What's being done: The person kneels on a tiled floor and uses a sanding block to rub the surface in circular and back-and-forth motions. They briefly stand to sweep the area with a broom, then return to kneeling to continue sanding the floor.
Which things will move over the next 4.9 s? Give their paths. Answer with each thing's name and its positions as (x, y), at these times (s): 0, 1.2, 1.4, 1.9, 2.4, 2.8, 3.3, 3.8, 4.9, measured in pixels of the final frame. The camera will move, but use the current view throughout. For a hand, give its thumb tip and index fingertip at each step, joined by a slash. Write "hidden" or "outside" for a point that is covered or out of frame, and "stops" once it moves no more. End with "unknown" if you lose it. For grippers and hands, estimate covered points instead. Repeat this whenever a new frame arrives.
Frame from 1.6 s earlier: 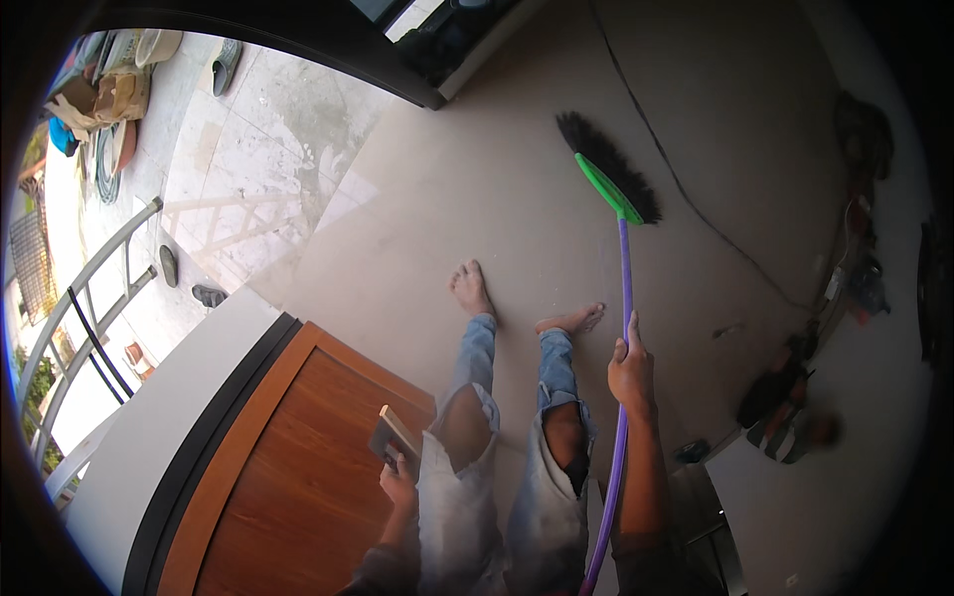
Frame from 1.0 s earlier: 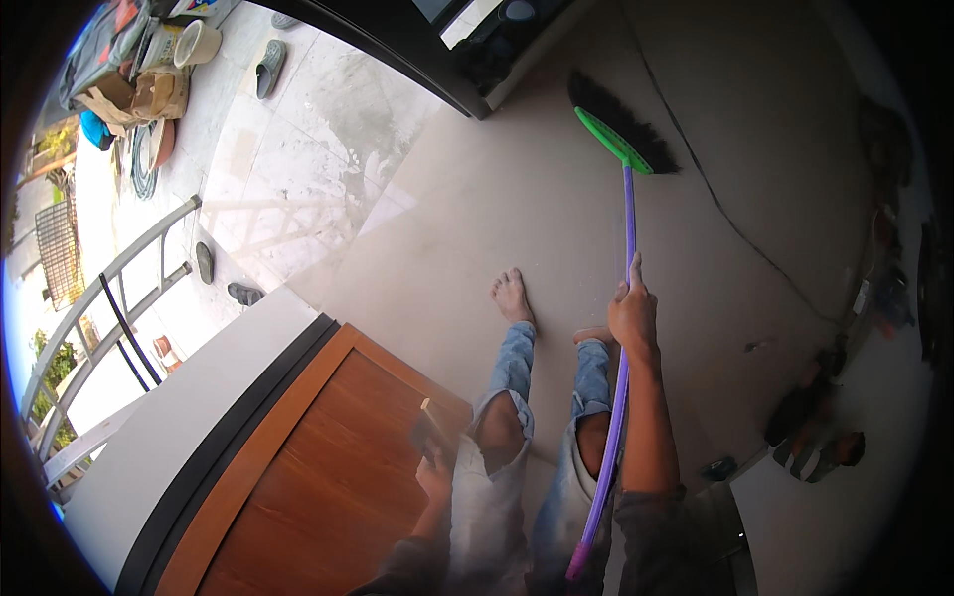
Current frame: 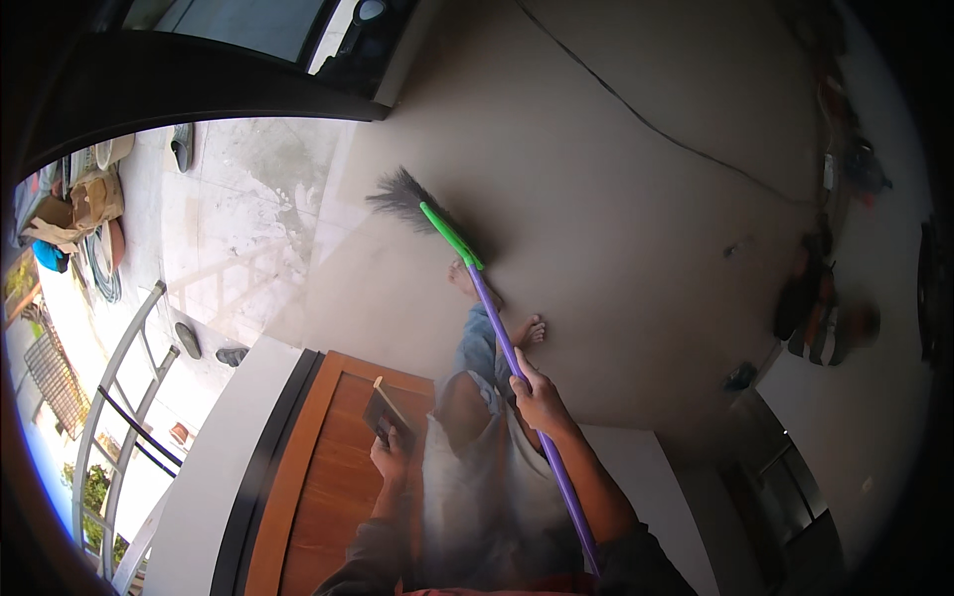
broom with purple handle and green head: (489, 305) (599, 402) (704, 358) (545, 404) (713, 380) (494, 404) (675, 449) (658, 451) (690, 384)
wide metal scraper with wooden handle: (388, 413) (340, 431) (339, 401) (310, 246) (462, 112) (341, 121) (590, 133) (625, 164) (756, 273)
left hand: (391, 427)/(395, 431) (347, 464)/(335, 461) (336, 427)/(321, 419) (311, 261)/(296, 245) (450, 116)/(442, 92) (358, 131)/(343, 113) (599, 137)/(577, 110) (641, 173)/(630, 134) (766, 276)/(756, 259)
right hand: (523, 375)/(530, 349) (580, 460)/(575, 447) (671, 401)/(667, 389) (502, 498)/(483, 487) (667, 399)/(663, 397) (420, 487)/(402, 474) (643, 455)/(637, 449) (613, 470)/(607, 465) (652, 409)/(656, 412)

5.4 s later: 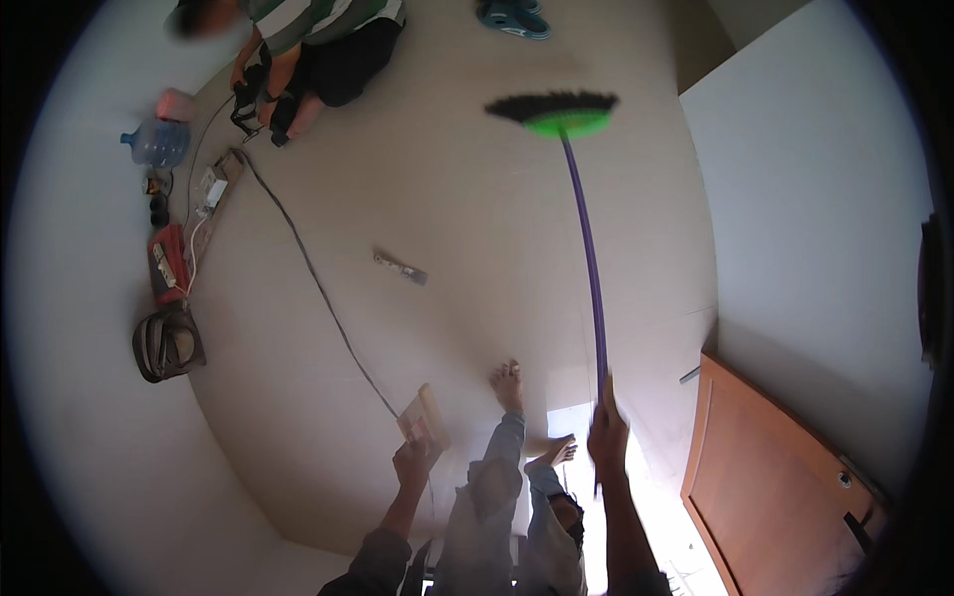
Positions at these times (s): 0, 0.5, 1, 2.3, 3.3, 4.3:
broom with purple handle and green head: (581, 201) (624, 399) (685, 394) (640, 549) (651, 492) (634, 568)
wide metal scraper with wooden handle: (423, 422) (402, 428) (470, 401) (458, 423) (501, 428) (457, 416)
left hand: (418, 435)/(418, 442) (399, 437)/(396, 436) (467, 411)/(453, 412) (455, 431)/(439, 433) (494, 441)/(477, 434) (457, 424)/(439, 419)
right hand: (602, 405)/(612, 371) (602, 544)/(615, 523) (615, 495)/(627, 479) outside (583, 575)/(590, 566) outside/(597, 593)

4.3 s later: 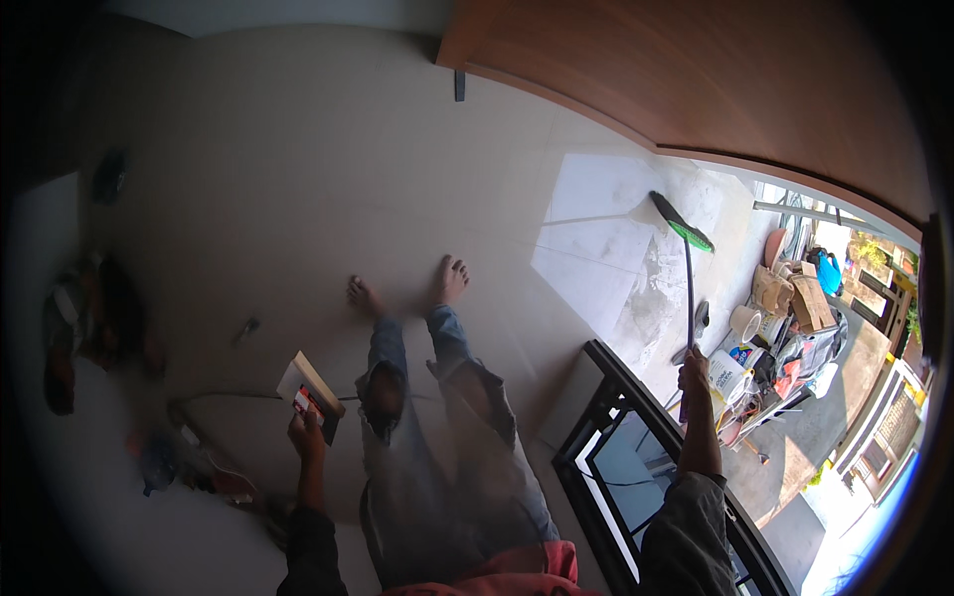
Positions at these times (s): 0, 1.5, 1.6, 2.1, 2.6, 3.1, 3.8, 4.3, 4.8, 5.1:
broom with purple handle and green head: (690, 280) (409, 315) (417, 317) (676, 328) (648, 283) (664, 244) (647, 351) (651, 324) (562, 357) (546, 386)
wide metal scraper with wooden handle: (310, 396) (267, 384) (265, 379) (313, 385) (358, 289) (461, 196) (537, 165) (562, 157) (539, 169) (575, 178)
left hand: (309, 404)/(310, 410) (269, 390)/(266, 393) (264, 390)/(261, 393) (314, 396)/(302, 400) (357, 300)/(337, 304) (464, 201)/(447, 206) (543, 163)/(524, 165) (569, 155)/(551, 151) (545, 166)/(532, 157) (580, 181)/(567, 171)
right hand: (687, 348)/(688, 342) (454, 426)/(458, 400) (467, 424)/(469, 401) (675, 386)/(679, 374) (657, 331)/(658, 321) (679, 278)/(675, 277) (664, 409)/(658, 405) (661, 355)/(653, 355) (576, 406)/(579, 401) (560, 456)/(562, 447)

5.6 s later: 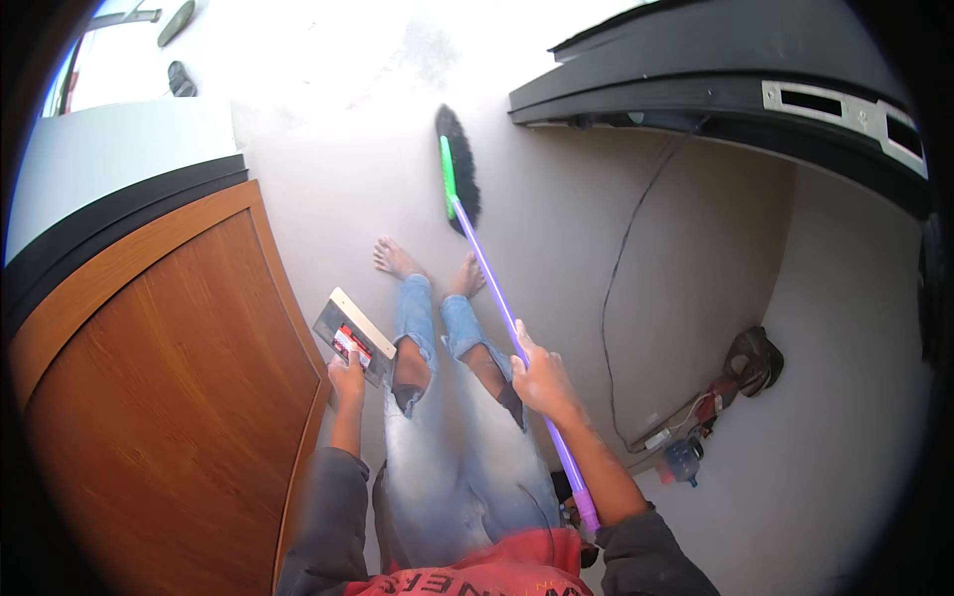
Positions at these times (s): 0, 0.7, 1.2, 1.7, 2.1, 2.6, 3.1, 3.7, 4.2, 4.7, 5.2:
broom with purple handle and green head: (486, 268) (442, 186) (341, 56) outside (123, 79) (131, 142) (397, 142) stops
wide metal scraper with wooden handle: (352, 337) (342, 369) (344, 359) (380, 340) (416, 343) (435, 340) (354, 324) (345, 261) (571, 331) (579, 312) (567, 306)
left hand: (351, 343)/(353, 350) (342, 379)/(347, 382) (345, 352)/(349, 357) (383, 342)/(389, 346) (422, 349)/(428, 351) (444, 347)/(452, 346) (356, 330)/(378, 337) (343, 289)/(354, 289) (482, 304)/(484, 294) (488, 245)/(490, 220) (488, 221)/(498, 201)
right hand: (516, 355)/(526, 317) (474, 305)/(483, 257) (356, 98)/(349, 104) (146, 3)/outside (123, 90)/(139, 73) (136, 159)/(134, 144) (342, 129)/(345, 107) (341, 290)/(367, 255) (576, 328)/(580, 322) (580, 310)/(588, 312) (573, 303)/(586, 307)

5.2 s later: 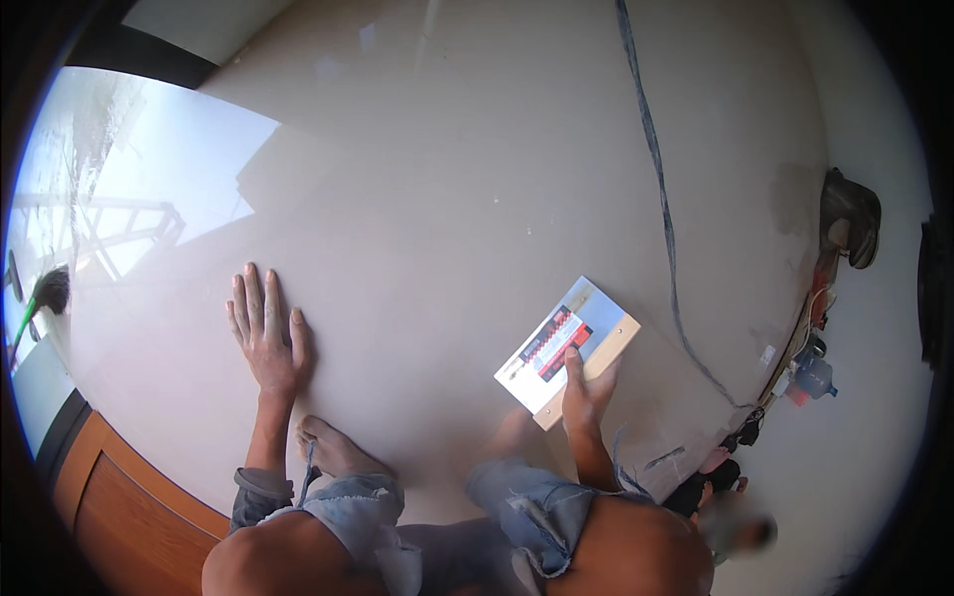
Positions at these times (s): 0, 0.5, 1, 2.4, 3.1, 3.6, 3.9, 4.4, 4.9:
wide metal scraper with wooden handle: (566, 352) (538, 309) (511, 310) (512, 266) (531, 298) (494, 254) (464, 225) (488, 272) (470, 264)
left hand: (288, 312)/(265, 269) (362, 282)/(357, 234) (367, 284)/(366, 240) (363, 286)/(373, 246) (363, 293)/(376, 253) (339, 294)/(325, 246) (313, 298)/(276, 244) (325, 283)/(303, 239) (280, 285)/(283, 250)
right hand: (572, 344)/(605, 326) (552, 314)/(597, 309) (538, 333)/(538, 302) (510, 281)/(483, 265) (521, 302)/(501, 280) (496, 263)/(469, 245) (472, 237)/(437, 220) (492, 268)/(460, 246) (464, 272)/(439, 248)

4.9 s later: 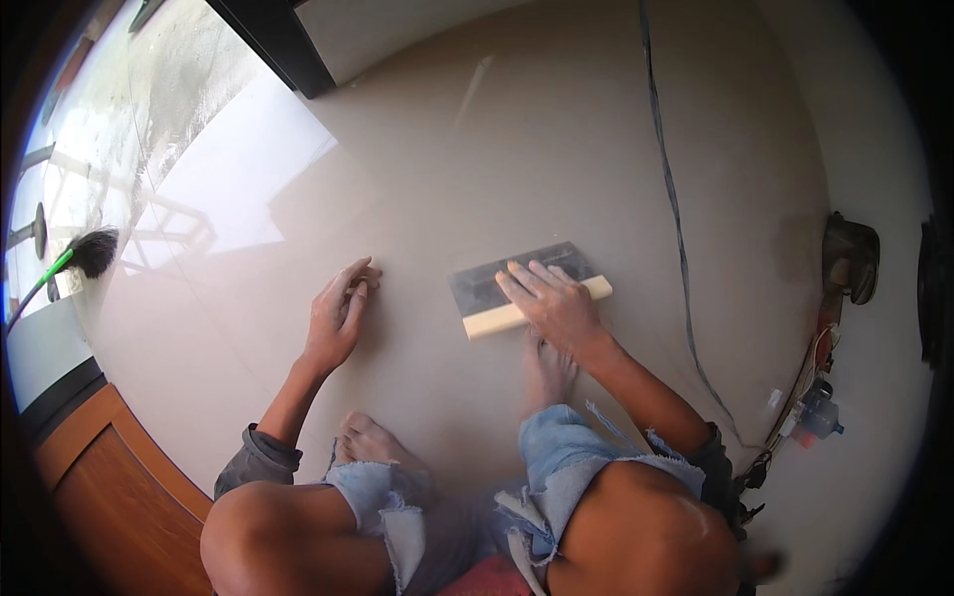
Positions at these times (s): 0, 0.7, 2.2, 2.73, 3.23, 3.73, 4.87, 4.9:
wide metal scraper with wooden handle: (529, 289) (527, 283) (609, 212) (603, 222) (598, 199) (583, 229) (608, 225) (610, 227)
left hand: (359, 290)/(367, 259) (356, 327)/(351, 289) (362, 323)/(362, 286) (363, 325)/(362, 290) unknown
right hand: (523, 295)/(506, 274) (516, 294)/(499, 269) (582, 201)/(616, 174) (582, 216)/(622, 183) (609, 207)/(601, 196) (580, 254)/(580, 251) (599, 249)/(630, 227) (598, 250)/(630, 229)

